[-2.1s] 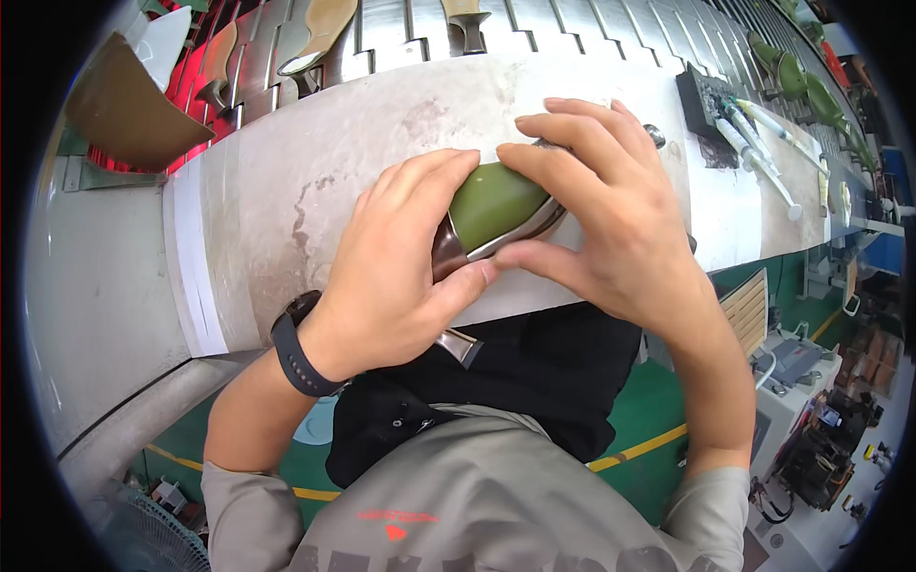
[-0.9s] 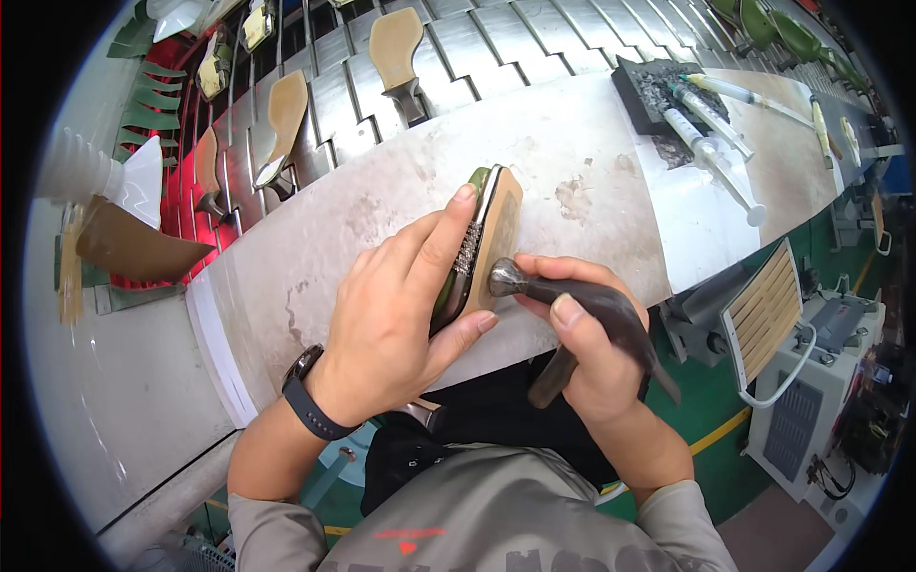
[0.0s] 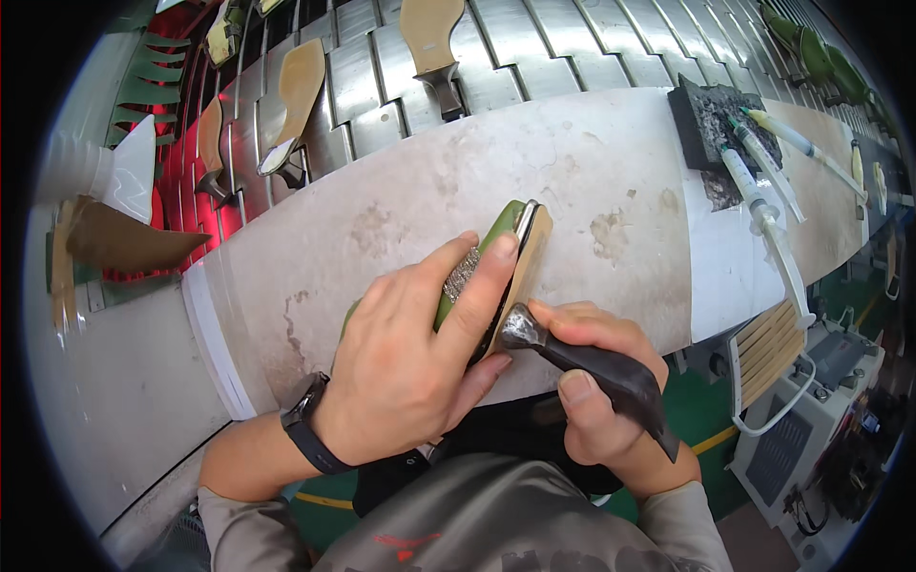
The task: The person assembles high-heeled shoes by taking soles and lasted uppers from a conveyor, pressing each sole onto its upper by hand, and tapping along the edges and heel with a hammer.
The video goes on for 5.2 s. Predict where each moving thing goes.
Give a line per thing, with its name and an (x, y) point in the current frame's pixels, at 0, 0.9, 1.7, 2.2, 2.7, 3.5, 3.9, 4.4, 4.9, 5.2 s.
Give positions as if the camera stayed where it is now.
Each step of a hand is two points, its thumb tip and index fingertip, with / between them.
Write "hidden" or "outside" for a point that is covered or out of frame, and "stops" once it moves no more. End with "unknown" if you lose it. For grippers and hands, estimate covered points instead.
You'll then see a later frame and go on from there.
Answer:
green high-heeled shoe with rhinestone strap: (479, 293) (429, 337) (419, 338) (418, 342) (446, 327) (460, 329) (447, 342) (385, 373) stops
dark cobbler's hammer: (601, 372) (595, 373) (611, 387) (595, 381) (581, 404) (500, 470) (460, 510) (423, 514) (389, 508) (381, 521)
left hand: (477, 354)/(501, 228) (466, 313)/(474, 246) (453, 285)/(471, 251) (454, 307)/(468, 264) (501, 376)/(485, 263) (472, 379)/(450, 263) (471, 369)/(421, 300) (387, 362)/(386, 318) (389, 365)/(379, 322) (380, 353)/(386, 320)
right hand: (557, 372)/(556, 315) (556, 372)/(551, 312) (538, 373)/(538, 312) (533, 377)/(535, 315) (519, 382)/(508, 311) (490, 416)/(463, 358) (455, 433)/(443, 403) (444, 446)/(425, 437) (406, 463)/(385, 439) (384, 479)/(362, 447)

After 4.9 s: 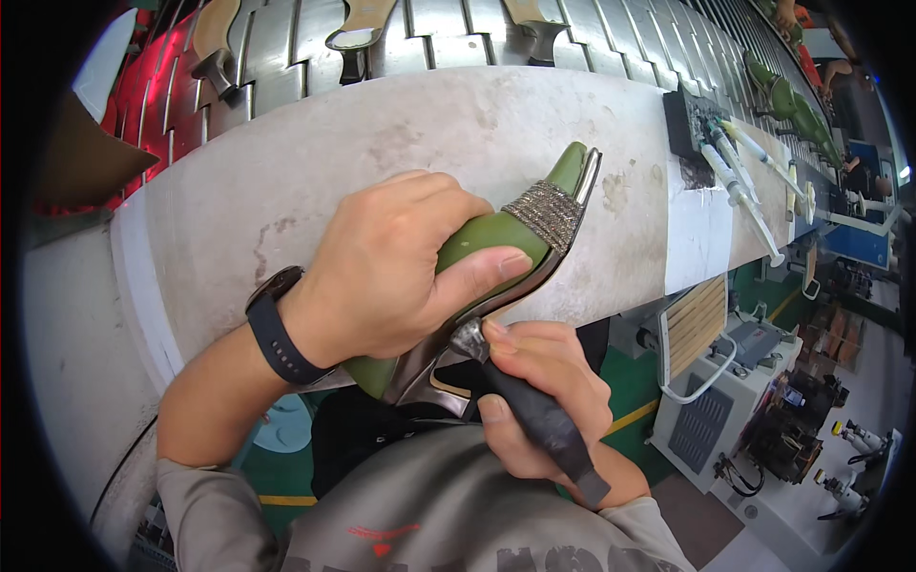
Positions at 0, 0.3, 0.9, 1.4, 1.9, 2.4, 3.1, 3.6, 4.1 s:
green high-heeled shoe with rhinestone strap: (479, 265) (474, 274) (482, 276) (517, 243) (624, 425) (616, 480) (359, 309) (355, 298) hidden
dark cobbler's hammer: (537, 412) (522, 422) (579, 387) (674, 208) (693, 302) (738, 525) (556, 444) (596, 408) (580, 455)
left hand: (501, 256)/(479, 217) (497, 241)/(481, 219) (520, 249)/(490, 179) (527, 283)/(503, 189) (643, 421)/(799, 264) (649, 423)/(793, 410) (429, 381)/(416, 373) (434, 378)/(401, 375) unknown
right hand: (484, 386)/(497, 341) (460, 411)/(457, 362) (523, 382)/(552, 323) (647, 174)/(648, 155) (689, 312)/(696, 252) outside/(750, 545) (509, 460)/(506, 422) (535, 441)/(537, 396) (489, 456)/(473, 427)

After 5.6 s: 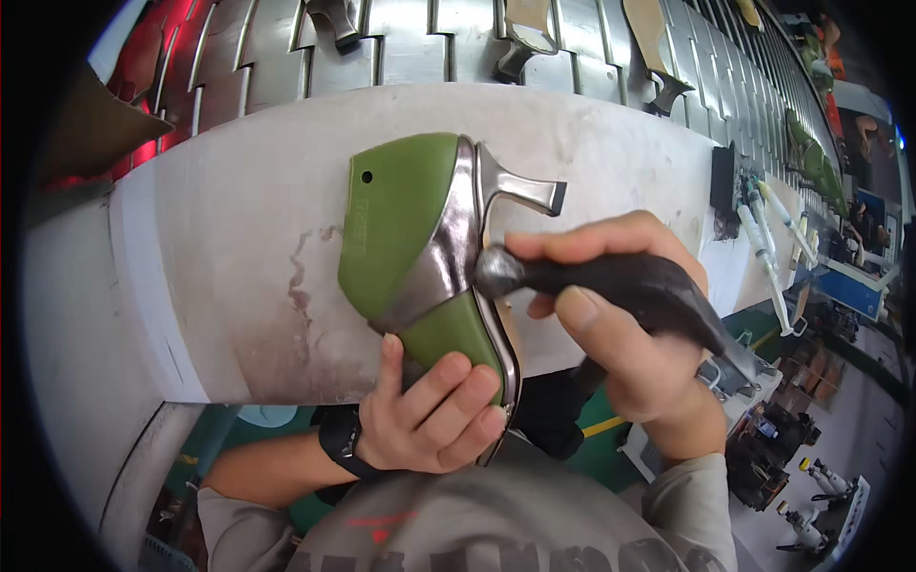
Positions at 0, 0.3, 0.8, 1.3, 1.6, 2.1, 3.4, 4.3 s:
green high-heeled shoe with rhinestone strap: (437, 286) (458, 298) (436, 298) (442, 313) (426, 256) outside outside outside
dark cobbler's hammer: (623, 293) (654, 274) (610, 214) (629, 264) (616, 252) stops
tan sole with metallic heel: (527, 29) (527, 29) (527, 29) (527, 29) (527, 29) hidden outside (604, 261)
left hand: (484, 412)/(500, 402) (439, 370)/(485, 304) (428, 287)/(458, 191) (429, 328)/(463, 188) (440, 331)/(526, 301) (452, 207)/(451, 135) (518, 329)/(522, 296) (389, 210)/(318, 148)
right hand: (568, 306)/(557, 245) (722, 239)/(670, 211) (662, 124)/(610, 162) (648, 174)/(616, 208) (622, 304)/(631, 259) outside outside (523, 209)/(431, 210)

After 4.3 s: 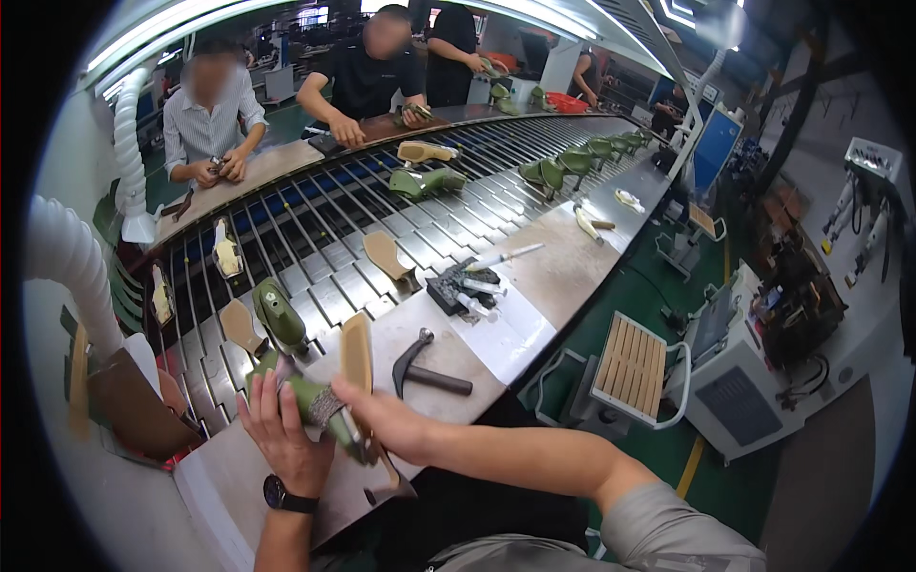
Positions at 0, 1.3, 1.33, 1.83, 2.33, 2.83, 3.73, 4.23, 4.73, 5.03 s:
tan sole with metallic heel: (359, 375) (338, 401) (337, 403) (433, 478) (434, 478) (343, 496) (361, 502) (364, 483) (362, 436) (362, 434)
shoe upper on green last: (312, 403) (280, 410) (281, 411) (295, 405) (355, 421) (359, 451) (381, 471) (404, 412) (399, 431) (400, 432)
left hand: (316, 414)/(278, 385) (233, 414)/(255, 375) (233, 414)/(254, 376) (251, 426)/(269, 380) (280, 438)/(263, 378) (299, 528)/(298, 423) (312, 500)/(308, 434) (269, 467)/(312, 410) (271, 405)/(298, 358) (288, 416)/(288, 356)
right hand: (326, 377)/(325, 404) (348, 448)/(358, 443) (353, 450)/(359, 439) (485, 493)/(464, 479) (426, 513)/(418, 512) (361, 518)/(361, 526) (369, 528)/(374, 538) (376, 505)/(367, 498) (372, 425)/(354, 436) (367, 424)/(352, 438)

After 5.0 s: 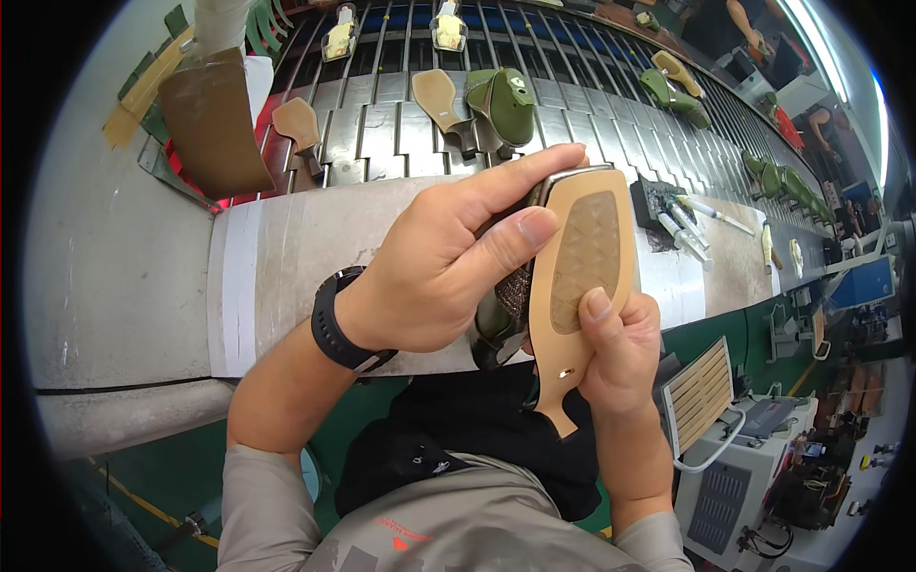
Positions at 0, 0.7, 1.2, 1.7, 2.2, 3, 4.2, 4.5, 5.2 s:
tan sole with metallic heel: (577, 290) (482, 386) (420, 414) (437, 319) (430, 322) (440, 310) (449, 322) (445, 322) (467, 321)
shoe upper on green last: (508, 293) (452, 313) (447, 349) (460, 246) (451, 247) (460, 235) (419, 304) (415, 304) (432, 311)
left hand: (550, 217)/(569, 148) (425, 353)/(472, 262) (415, 343)/(387, 324) (409, 325)/(402, 274) (401, 316)/(404, 281) (427, 302)/(426, 276) (415, 176)/(473, 232) (417, 182)/(473, 231) (463, 189)/(472, 210)
right hand: (594, 284)/(546, 284) (512, 395)/(513, 404) (438, 424)/(464, 429) (472, 315)/(470, 299) (457, 320)/(469, 308) (474, 310)/(479, 296) (465, 291)/(459, 248) (470, 293)/(456, 247) (473, 232)/(491, 256)

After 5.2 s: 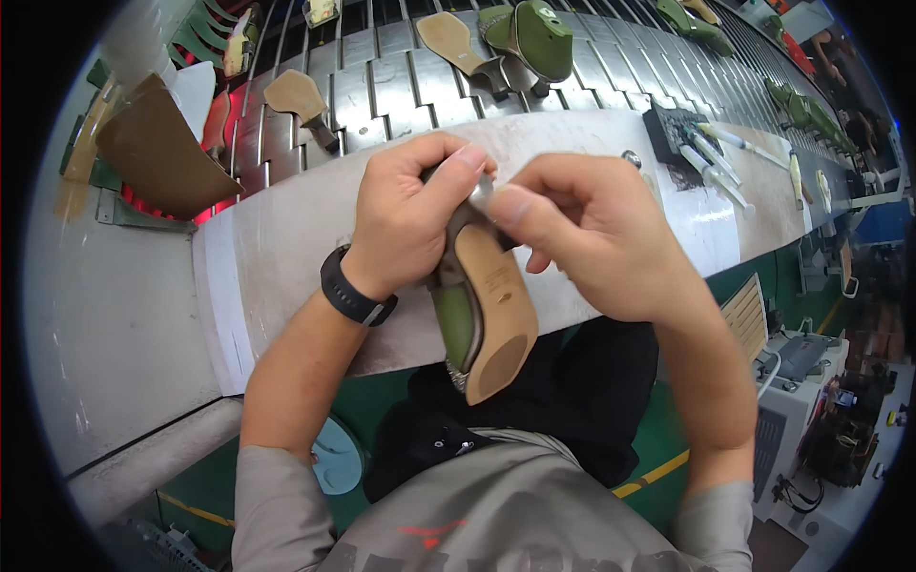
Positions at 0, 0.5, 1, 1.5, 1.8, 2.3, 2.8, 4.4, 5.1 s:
tan sole with metallic heel: (497, 300) (516, 290) (519, 294) (517, 297) (510, 297) (506, 293) (441, 292) (519, 343) (540, 441)
shoe upper on green last: (455, 293) (470, 292) (474, 299) (468, 302) (463, 302) (461, 300) (408, 311) (484, 324) (497, 442)
left hand: (472, 146)/(487, 167) (492, 126)/(505, 161) (501, 127)/(505, 154) (495, 130)/(500, 155) (482, 127)/(495, 153) (483, 133)/(488, 168) (375, 221)/(344, 168) (491, 438)/(438, 351) (490, 506)/(498, 403)
right hand: (491, 200)/(516, 221) (497, 201)/(548, 208) (486, 220)/(505, 208) (489, 240)/(525, 242) (492, 255)/(524, 250) (499, 282)/(521, 256) (444, 271)/(477, 225) (501, 394)/(482, 342) (505, 500)/(483, 457)

